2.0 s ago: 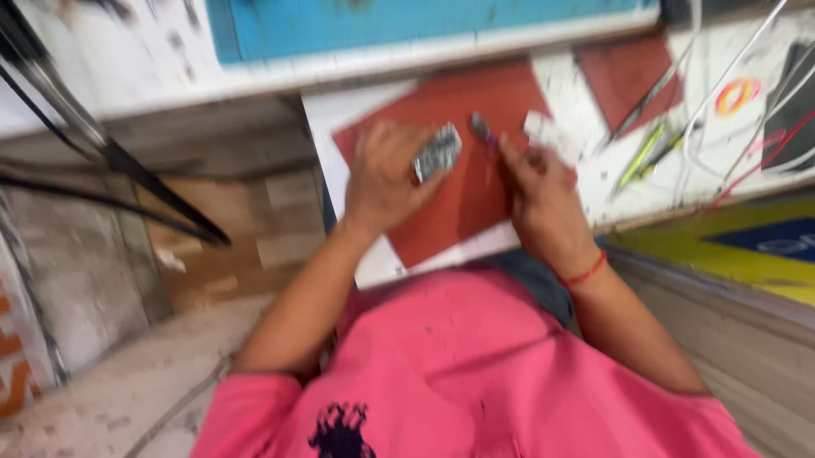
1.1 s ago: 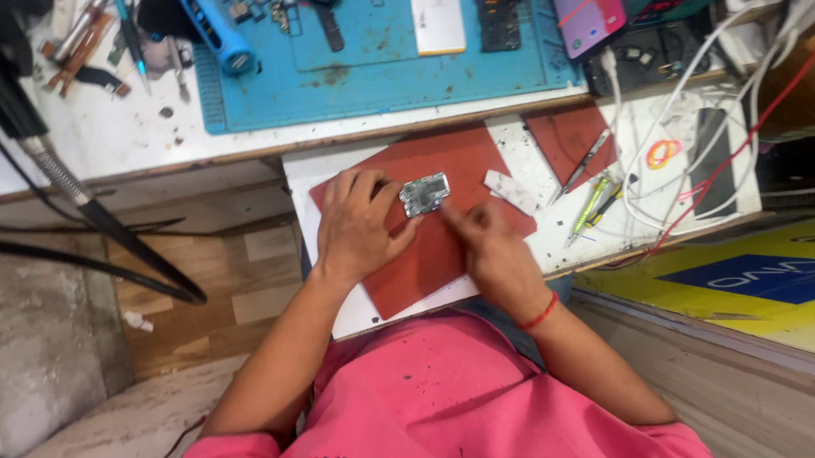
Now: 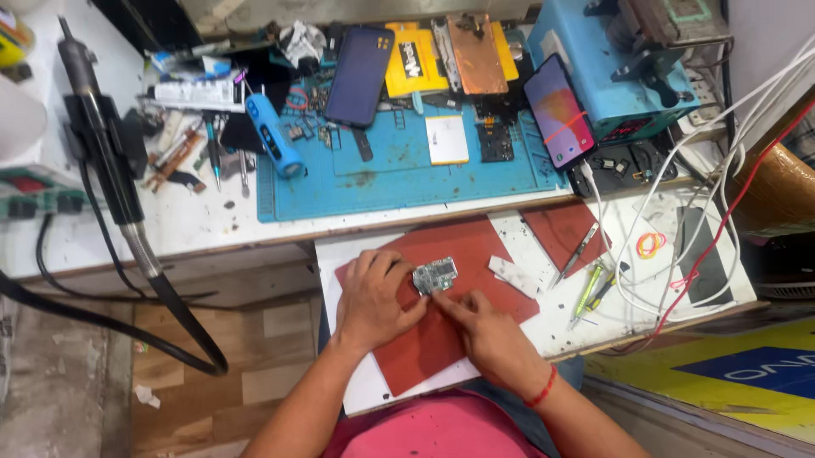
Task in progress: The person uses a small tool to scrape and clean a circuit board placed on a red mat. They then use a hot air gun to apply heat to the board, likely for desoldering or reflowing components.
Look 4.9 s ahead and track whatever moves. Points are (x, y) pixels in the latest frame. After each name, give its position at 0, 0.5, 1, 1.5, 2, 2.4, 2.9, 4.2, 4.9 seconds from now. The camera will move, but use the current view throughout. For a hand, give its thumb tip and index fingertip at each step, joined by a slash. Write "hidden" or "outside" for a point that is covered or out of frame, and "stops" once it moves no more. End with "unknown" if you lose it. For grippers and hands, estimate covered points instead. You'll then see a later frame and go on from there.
purple toothbrush: (439, 298) (447, 298) (463, 287) (450, 285) (441, 305) (455, 291) (448, 299) (466, 291) (444, 304)

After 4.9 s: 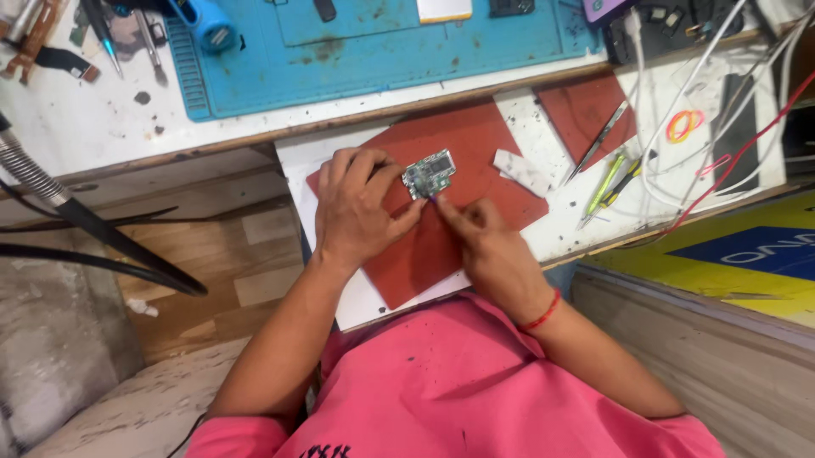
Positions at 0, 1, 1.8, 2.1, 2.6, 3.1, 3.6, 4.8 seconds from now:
purple toothbrush: (438, 200) (459, 162) (433, 196) (452, 188) (454, 174) (459, 159) (454, 157) (464, 164)
right hand: (469, 219)/(440, 179) (477, 210)/(450, 175) (473, 214)/(443, 178) (470, 212)/(443, 177) (471, 206)/(444, 173) (478, 205)/(450, 172) (473, 203)/(447, 170) (484, 208)/(457, 176)

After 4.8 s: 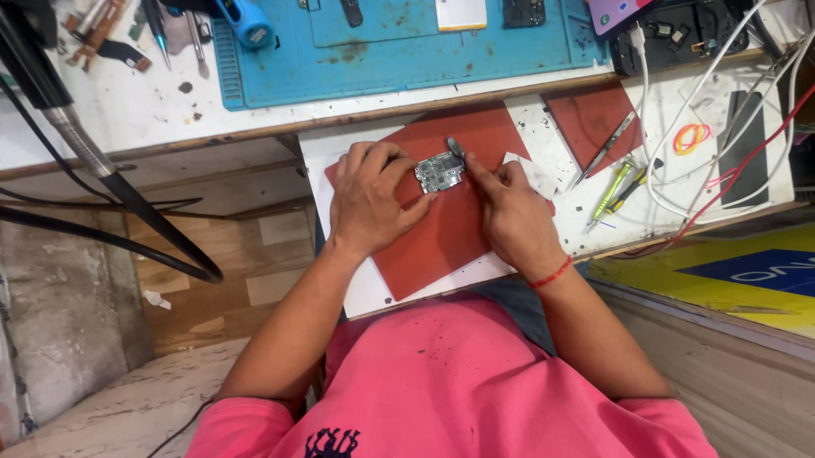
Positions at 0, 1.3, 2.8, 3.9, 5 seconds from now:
purple toothbrush: (467, 162) (445, 191) (447, 175) (462, 162) (443, 189)
right hand: (485, 205)/(460, 174) (477, 210)/(447, 174) (475, 206)/(447, 173) (477, 206)/(453, 173) (460, 216)/(439, 185)

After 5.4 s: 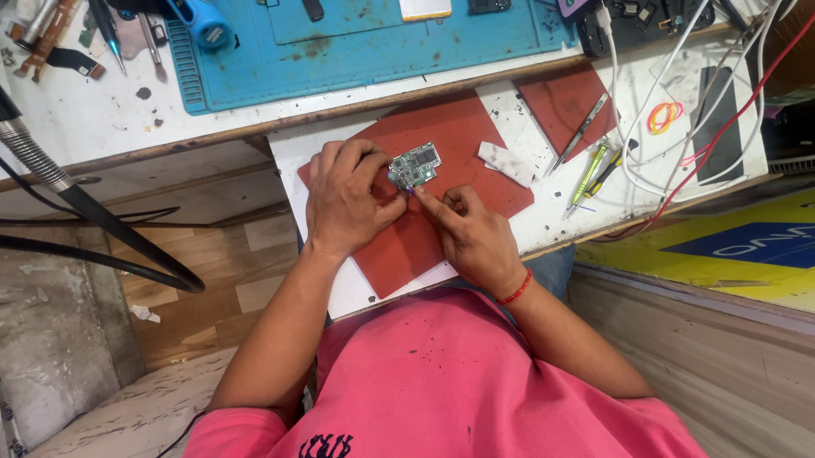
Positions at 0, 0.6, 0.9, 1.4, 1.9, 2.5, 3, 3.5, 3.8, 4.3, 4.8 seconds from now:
purple toothbrush: (418, 193) (429, 185) (421, 197) (432, 193) (431, 211) (427, 205) (417, 201) (416, 202) (414, 211) (416, 199) (438, 189)
left hand: (398, 195)/(387, 163) (401, 198)/(381, 183) (398, 196)/(383, 172) (410, 196)/(395, 158) (407, 207)/(400, 194) (398, 203)/(390, 189) (405, 193)/(386, 180) (387, 187)/(384, 180) (378, 198)/(386, 188) (393, 193)/(388, 181) (400, 198)/(382, 162)
right hand: (439, 220)/(417, 188) (444, 209)/(424, 175) (435, 218)/(421, 190) (444, 212)/(432, 185) (448, 218)/(428, 210) (441, 220)/(429, 205) (430, 221)/(421, 197) (430, 221)/(422, 197) (430, 226)/(422, 204) (429, 218)/(421, 197) (453, 213)/(438, 184)

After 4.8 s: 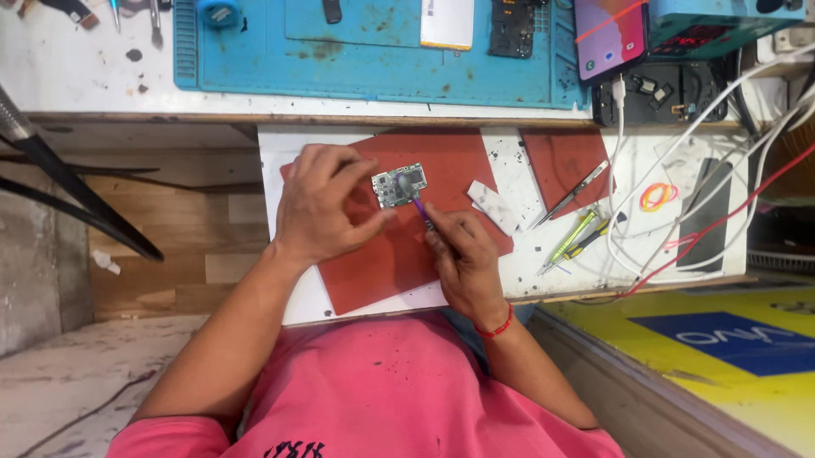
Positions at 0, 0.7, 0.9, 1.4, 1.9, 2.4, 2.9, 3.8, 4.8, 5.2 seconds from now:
small green circuit board: (399, 186) (410, 207) (413, 207) (415, 201) (422, 197) (389, 187) (378, 179) (385, 194) (398, 200) (404, 195)
purple toothbrush: (423, 212) (477, 206) (511, 201) (479, 207) (475, 208) (461, 210) (430, 182) (418, 213) (430, 204) (419, 219)
folded white paper: (492, 206) (457, 218) (486, 207) (501, 182) stops
left hand: (384, 214)/(373, 176) (407, 231)/(385, 199) (401, 230)/(389, 198) (406, 223)/(390, 191) (415, 214)/(399, 181) (397, 205)/(376, 180) (396, 207)/(379, 177) (389, 218)/(382, 178) (387, 226)/(368, 191) (386, 224)/(367, 190)
right hand: (433, 238)/(424, 208) (473, 232)/(484, 194) (496, 230)/(513, 192) (487, 236)/(483, 203) (481, 231)/(474, 199) (472, 224)/(460, 197) (436, 220)/(423, 189) (425, 240)/(413, 209) (441, 241)/(421, 209) (435, 242)/(412, 207)

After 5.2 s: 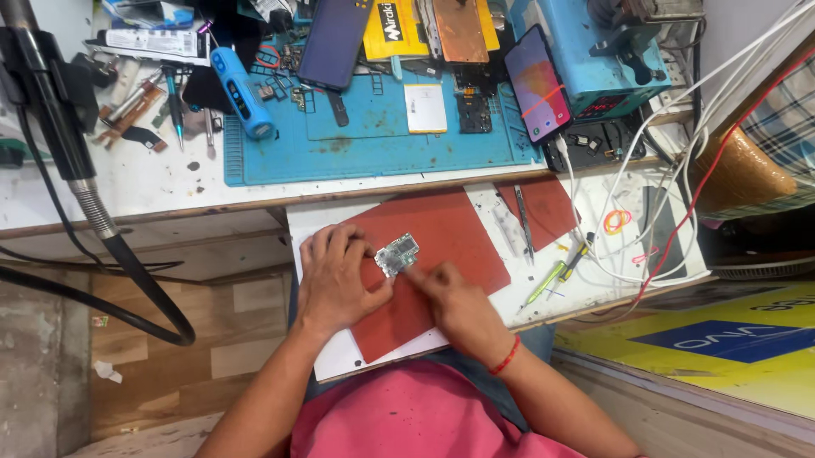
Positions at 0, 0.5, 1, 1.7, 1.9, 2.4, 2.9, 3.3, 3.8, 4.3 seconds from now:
small green circuit board: (397, 254) (418, 305) (418, 305) (418, 305) (418, 305) (409, 275) (410, 274) (404, 270) (409, 283) (408, 290)
purple toothbrush: (414, 274) (548, 287) (506, 283) (459, 278) (447, 276) (425, 285) (415, 286) (429, 267) (422, 292) (423, 291)
left hand: (386, 282)/(367, 254) (413, 304)/(379, 240) (435, 386)/(387, 295) (439, 385)/(410, 320) (428, 316)/(402, 264) (408, 289)/(388, 262) (405, 291)/(385, 262) (405, 287)/(382, 259) (409, 296)/(384, 268) (412, 298)/(387, 267)
right hand: (430, 293)/(407, 264) (516, 289)/(531, 257) (645, 383)/(669, 351) (578, 316)/(595, 277) (461, 305)/(448, 268) (448, 303)/(426, 276) (450, 304)/(423, 275) (448, 296)/(424, 270) (453, 313)/(427, 281) (456, 312)/(429, 279)

